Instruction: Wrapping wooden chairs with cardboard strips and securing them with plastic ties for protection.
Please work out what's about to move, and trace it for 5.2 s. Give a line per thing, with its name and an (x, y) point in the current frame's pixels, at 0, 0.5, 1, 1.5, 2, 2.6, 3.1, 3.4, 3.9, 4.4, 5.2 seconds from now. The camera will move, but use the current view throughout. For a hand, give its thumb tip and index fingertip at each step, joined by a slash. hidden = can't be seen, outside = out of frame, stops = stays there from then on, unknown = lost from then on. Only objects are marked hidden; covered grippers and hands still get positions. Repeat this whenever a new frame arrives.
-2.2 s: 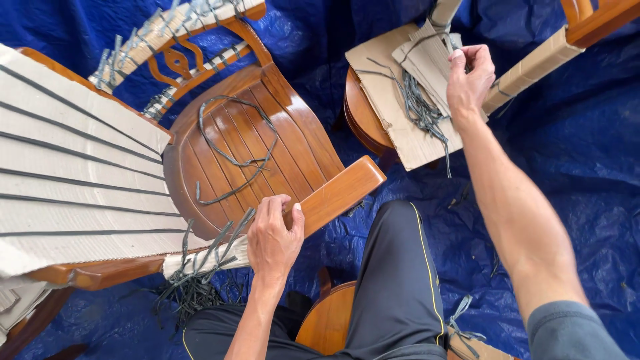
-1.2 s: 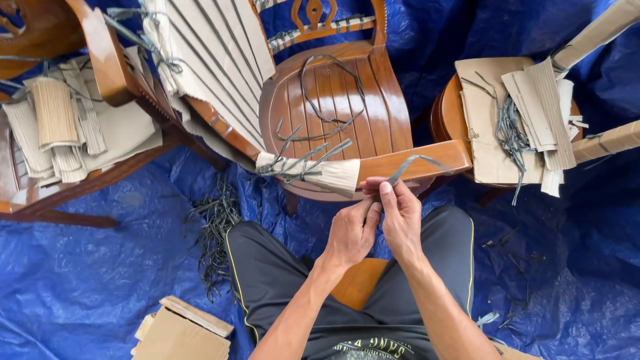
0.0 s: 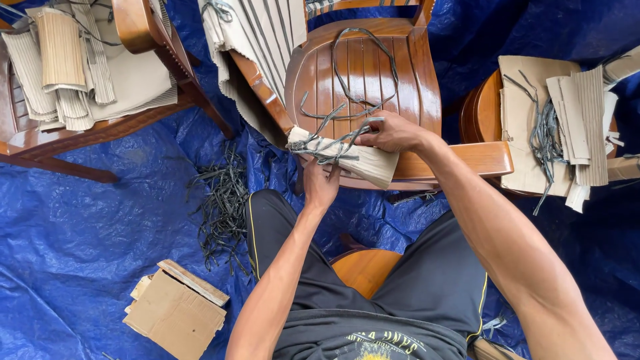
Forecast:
grey plastic tie: (345, 150) (357, 162) (375, 170) (364, 178) (350, 173) (361, 174) (361, 163) (360, 161) (361, 163) (356, 153) (363, 164)
left hand: (338, 163)/(336, 152) (349, 177)/(345, 187) (361, 184)/(356, 192) (378, 177)/(370, 179) (336, 157)/(340, 158) (353, 161)/(356, 179) (345, 170)/(349, 166) (329, 169)/(337, 172) (343, 179)/(347, 188) (344, 167)/(347, 178) (344, 169)/(348, 180)
right hand: (355, 141)/(361, 136) (379, 142)/(382, 139) (376, 167)/(367, 160) (366, 173)/(363, 161) (356, 171)/(353, 172) (366, 174)/(367, 167) (382, 148)/(386, 151) (387, 137)/(390, 142) (375, 147)/(378, 146) (361, 164)/(367, 153) (370, 165)/(368, 160)

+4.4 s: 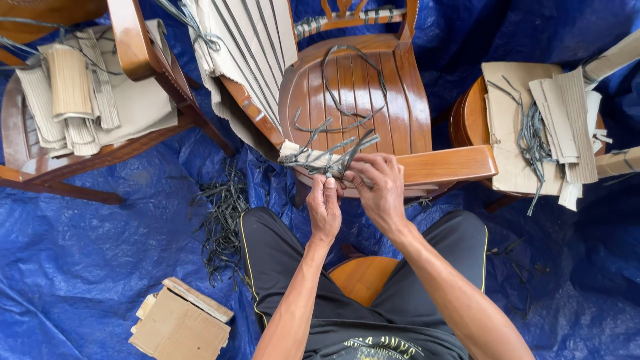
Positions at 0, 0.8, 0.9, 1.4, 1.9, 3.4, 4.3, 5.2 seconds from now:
grey plastic tie: (342, 165) (348, 175) (347, 174) (340, 178) (346, 176) (342, 179) (341, 178) (340, 173)
left hand: (331, 179)/(335, 189) (331, 181)/(336, 191) (330, 180)/(336, 191) (349, 187)/(348, 189) (338, 177)/(340, 174) (336, 179)/(341, 171) (336, 179)/(333, 173) (336, 186)/(327, 186)
right hand: (347, 175)/(351, 164) (355, 175)/(353, 171) (358, 178)/(352, 174) (346, 186)/(347, 181) (347, 191)/(346, 186) (346, 181)/(349, 175) (344, 180)/(345, 172) (359, 164)/(362, 160)

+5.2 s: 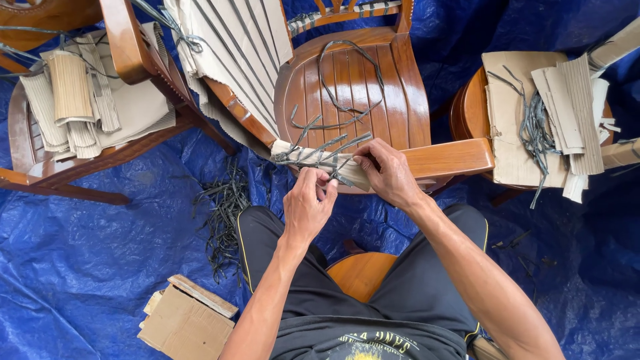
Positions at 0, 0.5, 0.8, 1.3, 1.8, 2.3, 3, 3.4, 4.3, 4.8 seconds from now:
grey plastic tie: hidden hidden hidden (554, 174) (549, 170) (558, 162) (338, 175) (342, 191) (363, 164) (354, 178)
left hand: (334, 182)/(326, 182) (326, 185)/(320, 185) (325, 188)/(319, 186) (328, 191)/(319, 182) (359, 204)/(354, 193) (354, 208)/(348, 198) (343, 168)/(368, 160) (342, 203)/(343, 218) (356, 177)/(347, 163) (356, 176)/(356, 168)
right hand: (357, 159)/(360, 154) (359, 149)/(363, 148) (362, 146)/(367, 146) (531, 122)/(528, 126) (543, 173)/(561, 174) (566, 158)/(559, 166) (360, 210)/(359, 208) (355, 212)/(338, 205) (386, 129)/(385, 126) (376, 135)/(370, 131)

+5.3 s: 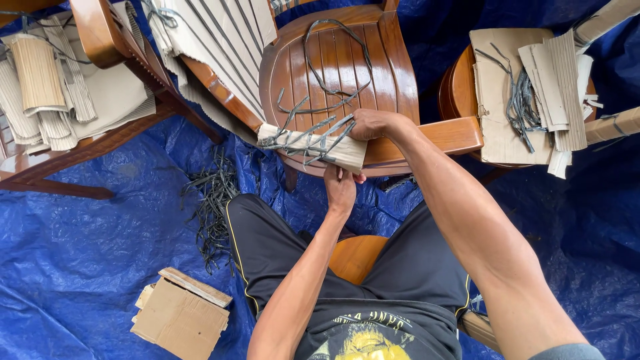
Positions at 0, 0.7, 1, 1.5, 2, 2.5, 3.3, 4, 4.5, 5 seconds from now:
grey plastic tie: (341, 172) (330, 175) (327, 181) (338, 177) (345, 169) (350, 142) (358, 162) (360, 164) (351, 151) (348, 151)
left hand: (349, 160)/(353, 162) (339, 163)/(345, 170) (335, 170)/(337, 172) (342, 190)/(340, 196) (355, 178)/(347, 177) (365, 143)/(358, 139) (347, 155)/(346, 147) (348, 162)/(343, 157) (341, 174)/(332, 178) (331, 165)/(334, 173)
right hand: (342, 134)/(356, 138) (350, 144)/(346, 141) (351, 132)/(350, 130) (370, 145)/(361, 142) (363, 154)/(355, 145) (347, 160)/(348, 155) (356, 159)/(354, 151) (354, 164)/(356, 154) (369, 133)/(371, 132) (377, 110)/(374, 126)

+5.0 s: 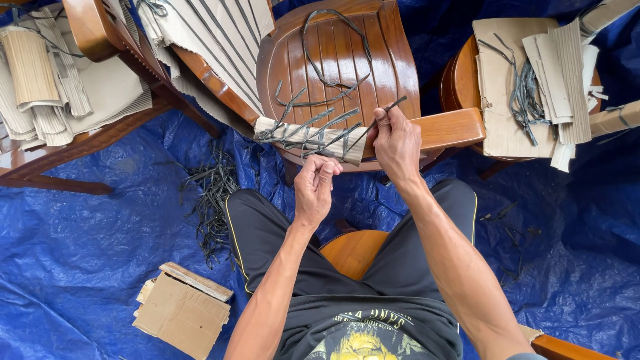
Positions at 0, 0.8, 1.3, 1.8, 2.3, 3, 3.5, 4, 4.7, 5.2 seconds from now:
grey plastic tie: (348, 149) (342, 146) (343, 146) (352, 138) (350, 138) (346, 148) (345, 152) (344, 149) (340, 160) (340, 160)
left hand: (330, 163)/(334, 172) (328, 163)/(332, 172) (331, 161)/(331, 169) (350, 143)/(341, 149) (339, 140)/(339, 134) (340, 154)/(334, 151) (341, 150)/(343, 141) (333, 147)/(328, 145) (319, 196)/(318, 188) (313, 227)/(313, 223)
right hand: (377, 107)/(374, 124) (347, 142)/(352, 138) (353, 140)/(360, 142) (343, 152)/(342, 143) (345, 150)/(340, 145) (345, 151)/(345, 142) (346, 149)/(352, 142) (360, 160)/(362, 154) (392, 164)/(398, 166) (373, 115)/(383, 117)

